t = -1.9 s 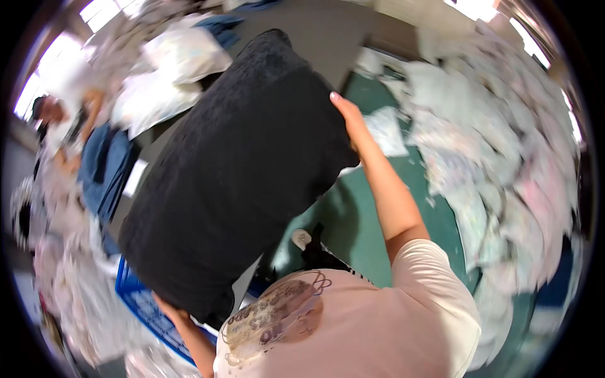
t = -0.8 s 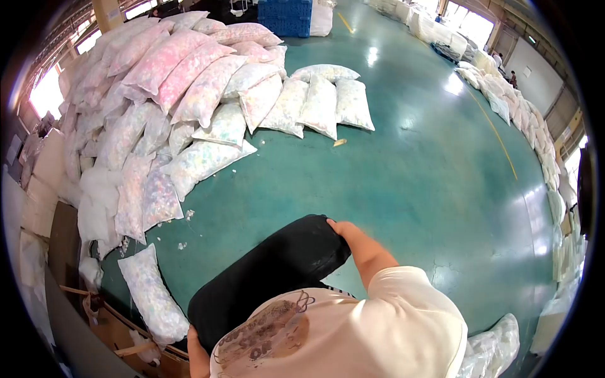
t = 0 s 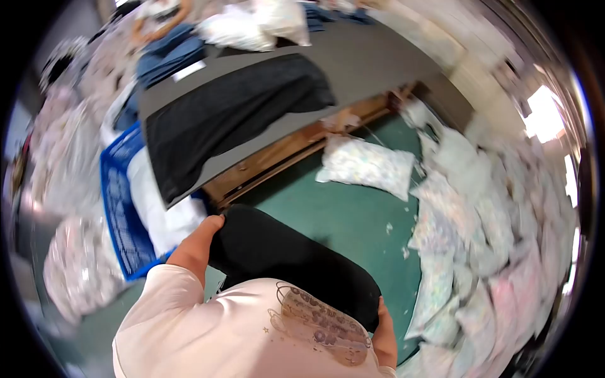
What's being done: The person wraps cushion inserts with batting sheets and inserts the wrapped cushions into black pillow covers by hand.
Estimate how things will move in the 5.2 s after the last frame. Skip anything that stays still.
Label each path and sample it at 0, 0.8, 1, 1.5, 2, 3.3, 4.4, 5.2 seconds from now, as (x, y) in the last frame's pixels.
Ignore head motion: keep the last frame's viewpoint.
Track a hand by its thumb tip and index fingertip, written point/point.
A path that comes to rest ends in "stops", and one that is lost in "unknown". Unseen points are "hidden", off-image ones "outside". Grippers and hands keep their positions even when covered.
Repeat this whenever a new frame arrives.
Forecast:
stuffed black pillow: (295, 260) (202, 255) (215, 255) (217, 275) (190, 328) (110, 254) (120, 259) (118, 253)
white batting sheet: (175, 219) (175, 219) (175, 219) (175, 219) (175, 219) (175, 219) (175, 219) (170, 233)
left hand: (222, 214)/(215, 219) (151, 303)/(160, 310) (173, 321)/(182, 327) (186, 349)/(196, 353) outside (136, 285)/(148, 288) (110, 287)/(119, 292) (112, 265)/(99, 264)
right hand: (379, 293)/(367, 303) (270, 190)/(286, 195) (260, 173)/(278, 176) (256, 184)/(265, 192) (152, 241)/(167, 242) (216, 245)/(223, 246) (153, 271)/(154, 250) (166, 248)/(170, 245)

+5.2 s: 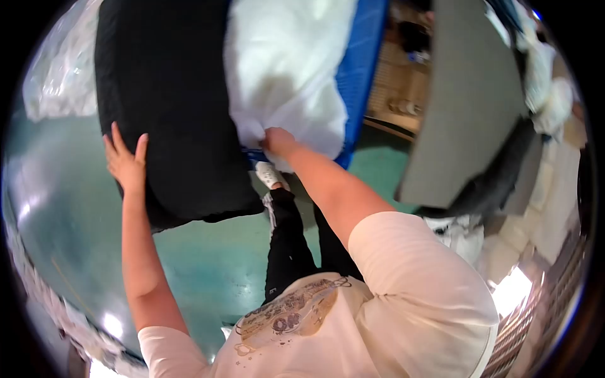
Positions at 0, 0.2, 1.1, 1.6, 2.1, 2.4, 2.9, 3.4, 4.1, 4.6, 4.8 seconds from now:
stuffed black pillow: (170, 109) (172, 81) (170, 42) stops
flat black pillow cover: (492, 180) (492, 180) (492, 180) (493, 177) (497, 122) (477, 107) (477, 107) (465, 121) (493, 131) stops
white batting sheet: (284, 123) (329, 108) (464, 149) (341, 51) (222, 160) (207, 166) (256, 61) (443, 111) (527, 92) (476, 117) (479, 110)
left hand: (144, 135)/(113, 123) (170, 136)/(127, 109) (464, 149)/(466, 140) (327, 91)/(309, 81) (259, 155)/(237, 145) (243, 154)/(224, 146) (324, 57)/(302, 50) (438, 115)/(430, 103) (533, 101)/(530, 82) (488, 146)/(511, 117) (470, 152)/(495, 104)
right hand: (262, 141)/(267, 136) (344, 120)/(339, 115) (468, 218)/(462, 217) (486, 232)/(481, 221) (503, 32)/(486, 32) (450, 98)/(466, 61) (501, 197)/(499, 193) (505, 203)/(505, 210) (525, 179)/(524, 154) (485, 145)/(501, 104) (511, 135)/(511, 124)

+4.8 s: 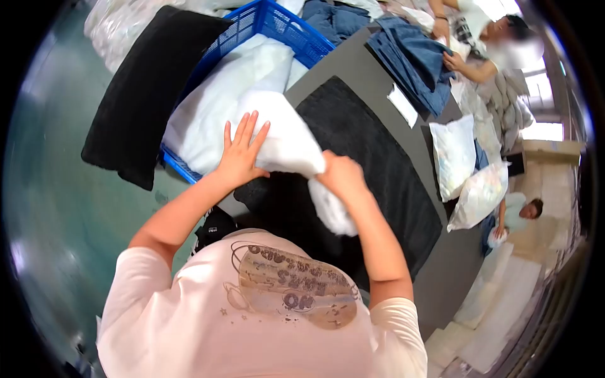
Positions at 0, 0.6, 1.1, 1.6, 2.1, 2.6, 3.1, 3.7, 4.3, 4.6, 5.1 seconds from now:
white batting sheet: (298, 151) (425, 200) (374, 187) (386, 217) (362, 242) (363, 304) (413, 298) (428, 213) (427, 224) (427, 224) (438, 216)
long bundle of white batting: (222, 104) (222, 104) (264, 85) (272, 93) (269, 91) (254, 102) (232, 98) (238, 96) stops
left hand: (265, 173)/(269, 122) (332, 120)/(346, 83) (331, 121)/(338, 120) (319, 134)/(326, 128) (306, 144)/(307, 140) (294, 137)/(293, 130) (192, 171)/(191, 168) (189, 192)/(189, 194) (340, 173)/(343, 168) (326, 198)/(341, 188) (327, 195)/(339, 187)
right hand: (322, 169)/(329, 162) (502, 325)/(513, 320) (405, 201)/(436, 181) (320, 159)/(323, 148) (307, 211)/(300, 205) (313, 311)/(312, 302) (434, 271)/(440, 265) (417, 174)/(441, 170) (421, 215)/(422, 214) (406, 203)/(412, 196) (425, 185)/(425, 189)

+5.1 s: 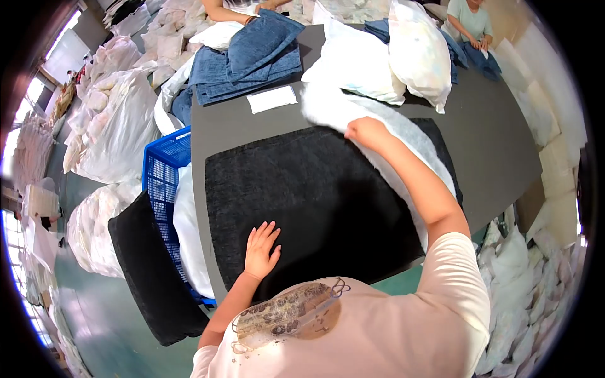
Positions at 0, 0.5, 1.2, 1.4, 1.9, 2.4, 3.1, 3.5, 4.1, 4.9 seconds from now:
white batting sheet: (392, 137) (352, 174) (298, 220) (286, 222) (262, 220) (265, 217) (288, 199) (294, 205) (322, 202) (330, 189)
left hand: (277, 246)/(278, 231) (329, 227)/(334, 214) (238, 264)/(230, 259) (216, 264)/(221, 264) (213, 281)/(205, 272) (211, 278)/(208, 270) (221, 265)/(208, 255) (219, 271)/(216, 261) (211, 256)/(206, 247) (243, 239)/(243, 229)
right hand: (343, 135)/(351, 135) (255, 110)/(252, 111) (243, 108)/(245, 110) (233, 97)/(234, 101) (194, 139)/(196, 138) (203, 163)/(207, 158) (214, 162)/(208, 169) (205, 157)/(202, 154) (318, 276)/(313, 269) unknown

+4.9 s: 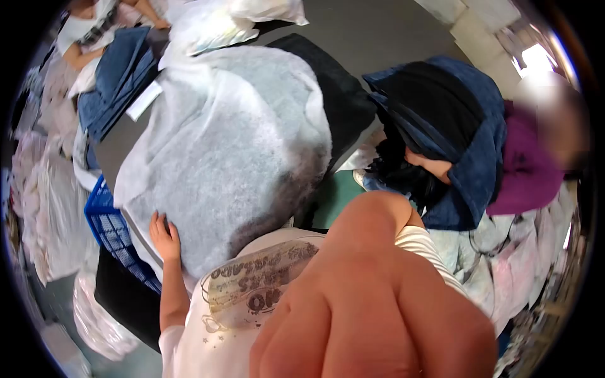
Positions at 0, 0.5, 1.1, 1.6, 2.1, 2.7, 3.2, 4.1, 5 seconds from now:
left hand: (169, 225)/(164, 216) (168, 225)/(162, 216) (168, 223)/(162, 215) (168, 222)/(162, 215) (168, 223)/(163, 216) (170, 219)/(162, 213) (171, 218)/(164, 212) (167, 221)/(160, 215) (151, 209)/(141, 200)
right hand: outside (323, 107)/(319, 97) (399, 125)/(396, 122) (315, 146)/(319, 134) (314, 146)/(319, 133) (315, 147)/(320, 133) (315, 146)/(319, 133) (316, 146)/(320, 133) (380, 121)/(383, 106)

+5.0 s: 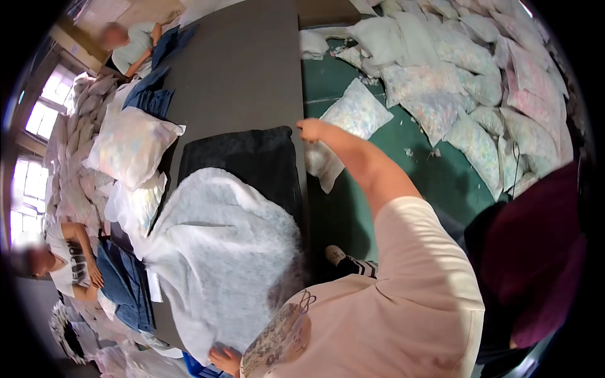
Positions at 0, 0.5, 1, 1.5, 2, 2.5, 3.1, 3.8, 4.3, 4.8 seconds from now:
white batting sheet: (222, 257) (222, 257) (222, 257) (222, 257) (222, 257) (226, 266) (239, 273) (227, 257) (222, 262) (227, 262)
left hand: (223, 348)/(212, 347) (220, 346)/(211, 348) (222, 347)/(216, 350) (223, 347)/(213, 347) (219, 346)/(211, 340) (212, 341)/(202, 336) (193, 343)/(189, 340) (190, 337)/(186, 339) (188, 349)/(185, 341) (190, 342)/(180, 340)
right hand: (303, 135)/(292, 121) (358, 262)/(364, 259) (341, 273)/(343, 271) (372, 276)/(373, 274) (345, 231)/(344, 219) (330, 237)/(329, 234) (354, 242)/(353, 241) (250, 30)/(246, 7) (222, 90)/(212, 81) (233, 193)/(236, 178)

